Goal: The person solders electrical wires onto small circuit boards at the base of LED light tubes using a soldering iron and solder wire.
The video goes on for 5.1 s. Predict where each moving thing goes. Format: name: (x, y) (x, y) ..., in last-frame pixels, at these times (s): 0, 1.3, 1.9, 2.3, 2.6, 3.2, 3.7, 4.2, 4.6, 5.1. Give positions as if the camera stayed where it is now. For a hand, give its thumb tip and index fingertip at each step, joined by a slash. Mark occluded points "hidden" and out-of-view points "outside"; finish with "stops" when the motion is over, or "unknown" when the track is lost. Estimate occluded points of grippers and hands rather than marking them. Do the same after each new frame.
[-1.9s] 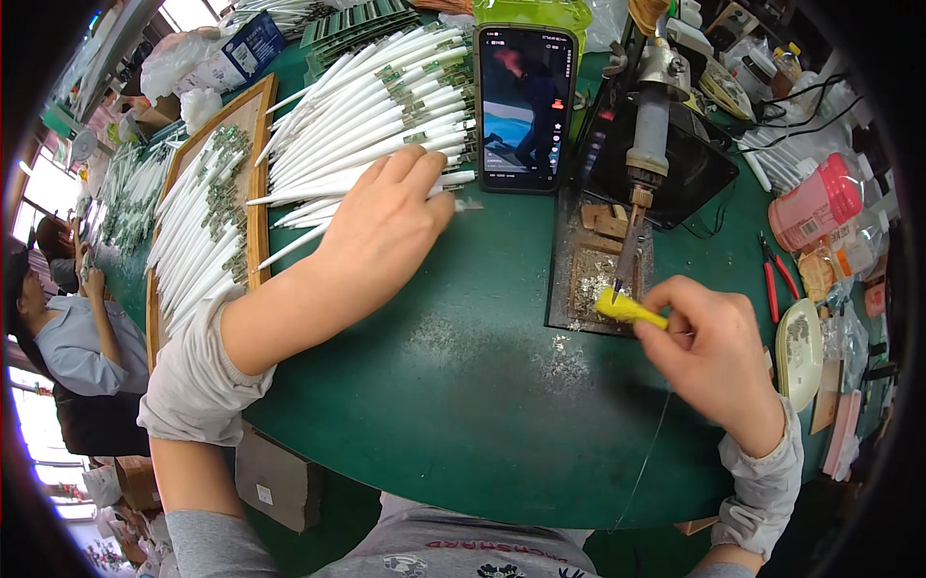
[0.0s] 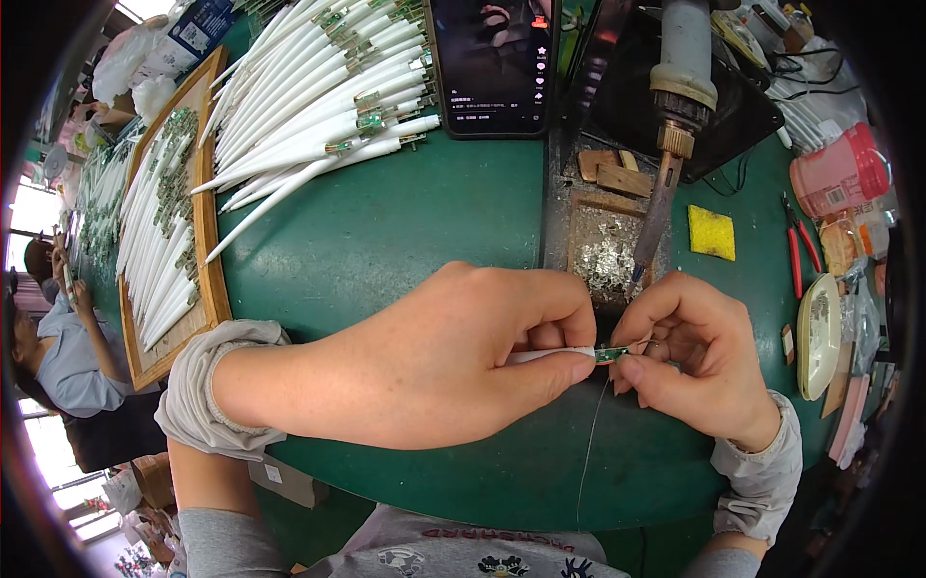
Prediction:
thin solder wire: (595, 419) (613, 411) (615, 409) (612, 407) (611, 406) (612, 408) (623, 422) (621, 418) (610, 417) (580, 424)
white LED tube with circuit board: hidden (541, 304) (533, 300) (546, 297) (547, 294) (539, 294) (545, 352) (437, 345) stops
white LED tube with circuit board: (275, 162) (275, 162) (275, 162) (275, 162) (275, 162) (275, 162) (275, 162) (191, 189) (489, 192) (526, 334)
right hand: (624, 373)/(624, 336) (656, 317)/(670, 301) (651, 317)/(669, 300) (651, 312)/(667, 294) (653, 312)/(668, 291) (666, 296)/(676, 283) (670, 291)/(678, 284) (653, 302)/(665, 295) (626, 326)/(644, 302) (620, 354)/(617, 320)

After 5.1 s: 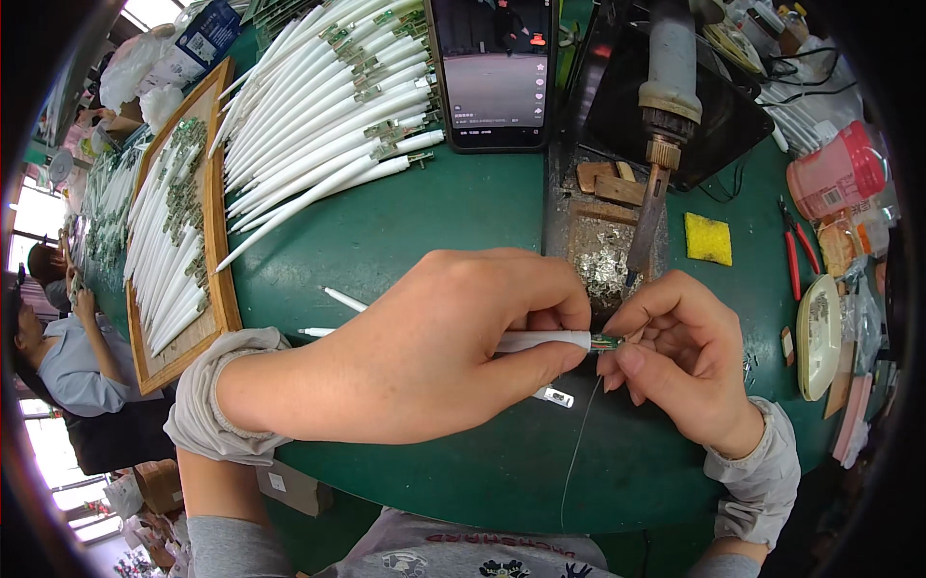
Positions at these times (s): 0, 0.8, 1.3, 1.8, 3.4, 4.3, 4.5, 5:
thin solder wire: (582, 428) (590, 428) (605, 426) (608, 427) (593, 423) (618, 433) (616, 420) (610, 415)
white LED tube with circuit board: (528, 341) (535, 343) (544, 310) (544, 305) (603, 323) (535, 311) (606, 303) (611, 302)
left hand: (561, 363)/(571, 336) (577, 357)/(569, 341) (584, 328)/(577, 313) (587, 320)/(583, 306) (569, 341)/(570, 333) (579, 328)/(571, 317) (585, 323)/(576, 312) (589, 316)/(577, 302)
right hand: (619, 359)/(616, 326) (618, 355)/(619, 318) (638, 331)/(651, 320) (643, 331)/(655, 316) (625, 374)/(619, 326) (628, 378)/(652, 326) (652, 325)/(664, 303) (653, 315)/(671, 298)

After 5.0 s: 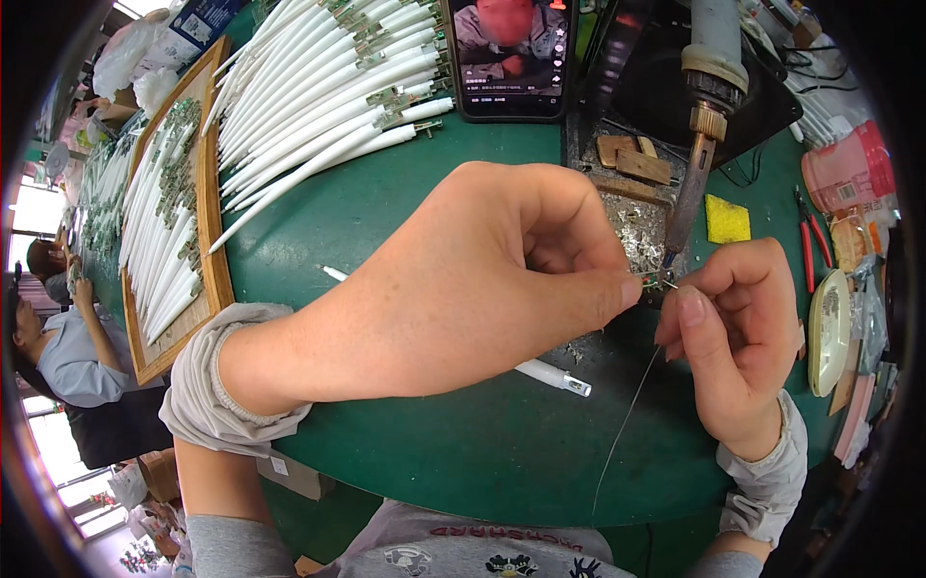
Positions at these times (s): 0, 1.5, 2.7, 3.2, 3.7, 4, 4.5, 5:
white LED tube with circuit board: (644, 282) (649, 282) (646, 292) (560, 317) (566, 313) (641, 288) (650, 281) (565, 312)
left hand: (615, 298)/(602, 282) (613, 296)/(604, 286) (612, 303)/(600, 294) (605, 337)/(593, 322) (610, 334)/(604, 319) (610, 309)/(603, 295) (615, 292)/(607, 284) (608, 329)/(599, 318)
right hand: (679, 298)/(697, 281) (690, 304)/(709, 278) (695, 307)/(712, 277) (658, 328)/(667, 302) (664, 325)/(674, 289) (677, 313)/(691, 286) (679, 305)/(700, 274) (686, 316)/(705, 286)

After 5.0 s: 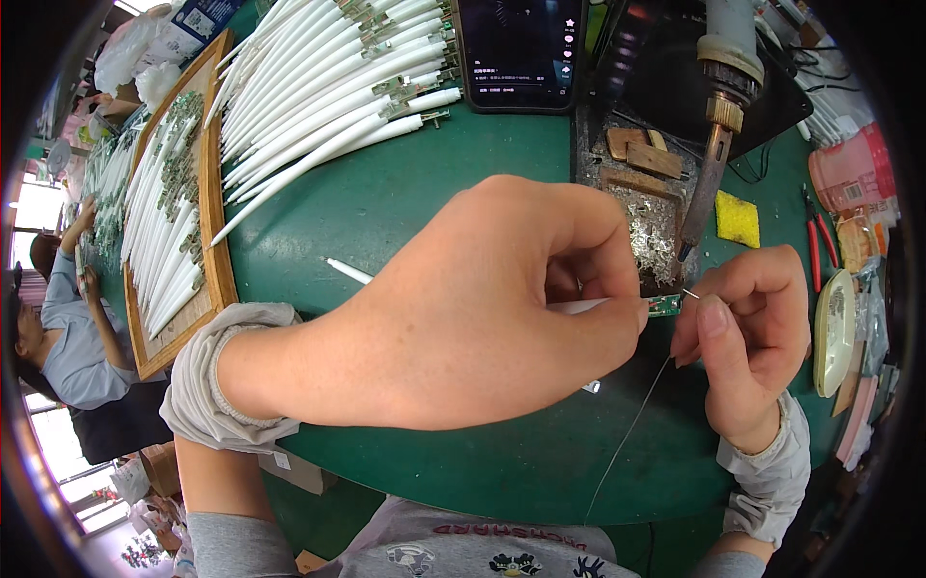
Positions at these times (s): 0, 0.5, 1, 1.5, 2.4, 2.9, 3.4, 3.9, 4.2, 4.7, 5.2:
thin solder wire: (641, 409) (638, 415) (643, 405) (632, 411) (620, 418) (621, 417) (629, 408) (628, 410) (630, 409) stops
white LED tube with circuit board: (576, 306) (578, 322) (347, 301) (457, 316) stops
white LED tube with circuit board: (301, 165) (301, 165) (301, 165) (212, 232) (568, 327) (570, 329) (574, 300) (579, 314) (580, 308) (577, 296) (664, 275)
left hand: (619, 324)/(611, 313) (597, 332)/(604, 310) (570, 348)/(578, 326) (353, 134)/(356, 125) (600, 343)/(597, 325) (606, 346)/(597, 333) (616, 318)/(603, 309) (615, 324)/(605, 310) (612, 320)/(608, 306) (617, 314)/(613, 303) (633, 292)/(623, 285)
right hand: (697, 312)/(716, 282) (671, 333)/(680, 297) (694, 303)/(701, 287) (665, 307)/(682, 292) (646, 340)/(656, 307) (644, 342)/(658, 309) (669, 317)/(682, 275) (655, 325)/(669, 290) (658, 323)/(670, 288) (676, 304)/(686, 269) (686, 302)/(702, 282)

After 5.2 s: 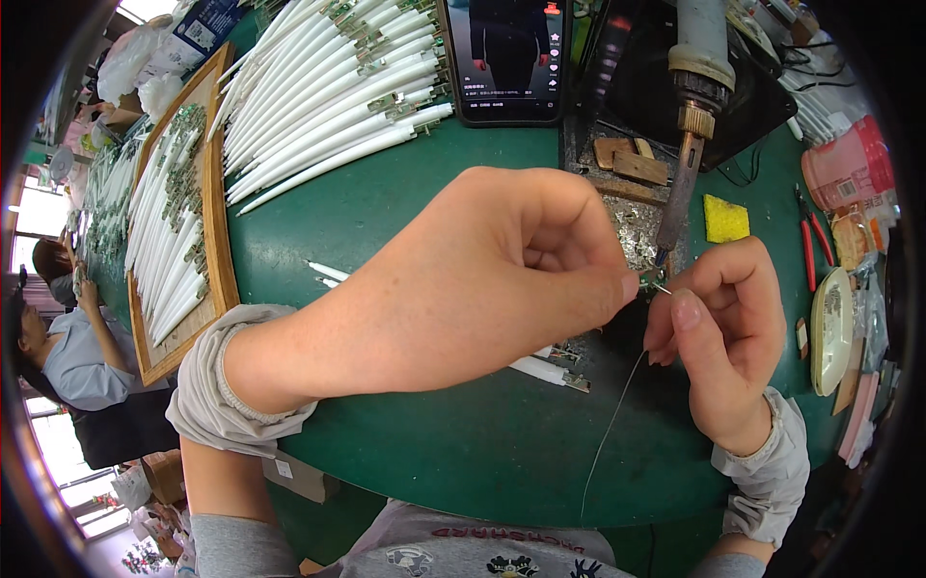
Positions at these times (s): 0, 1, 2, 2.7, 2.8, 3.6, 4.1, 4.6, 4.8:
thin solder wire: (618, 405) (616, 401) (629, 407) (630, 410) (627, 407) (610, 422) (609, 420) (613, 415) (614, 413)
white LED tube with circuit board: (645, 280) (641, 276) (634, 290) (476, 297) stops
left hand: (617, 298)/(608, 290) (618, 284)/(601, 286) (613, 301)/(592, 297) (458, 203)/(450, 182) (393, 139)/(387, 124) (566, 335)/(578, 305) (589, 341)/(581, 324) (591, 336)/(588, 313) (592, 332)/(590, 313)
right hand: (672, 306)/(688, 286) (669, 302)/(686, 278) (688, 276)/(697, 269) (670, 286)/(682, 280) (663, 288)/(677, 282) (639, 329)/(646, 300) (637, 329)/(644, 300) (639, 320)/(648, 297) (639, 315)/(648, 295)

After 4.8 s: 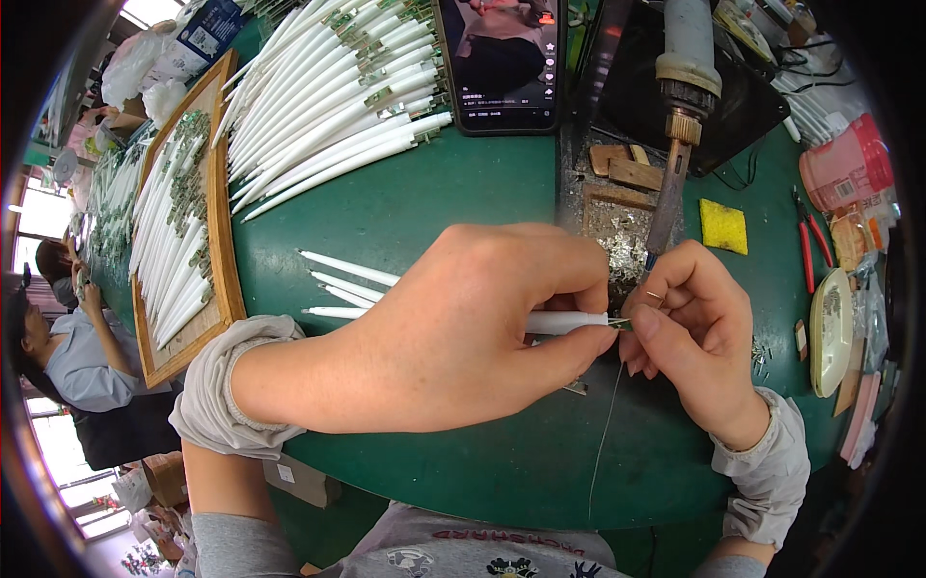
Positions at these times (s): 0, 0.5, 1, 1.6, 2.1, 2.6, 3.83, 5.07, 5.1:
thin solder wire: (609, 415) (607, 412) (606, 411) (635, 428) (624, 441) (631, 416) (627, 407) (599, 410) (597, 409)
white LED tube with circuit board: (551, 322) (547, 287) (549, 290) (549, 303) (553, 313) (607, 285) (546, 292) hidden hidden
white LED tube with circuit board: (334, 172) (334, 172) (334, 172) (334, 172) (334, 172) (334, 172) (334, 172) (322, 249) (328, 255)
left hand: (587, 334)/(584, 317) (590, 293)/(578, 291) (600, 297)/(588, 294) (590, 309)/(578, 306) (591, 334)/(587, 315) (601, 311)/(592, 300) (590, 312)/(578, 301) (507, 271)/(520, 254) (512, 287)/(527, 268)
right hand: (633, 318)/(642, 298) (665, 293)/(670, 287) (665, 299)/(679, 285) (642, 314)/(662, 281) (627, 328)/(638, 317) (677, 309)/(685, 277) (671, 278)/(679, 271) (629, 317)/(640, 280) (628, 320)/(638, 283)

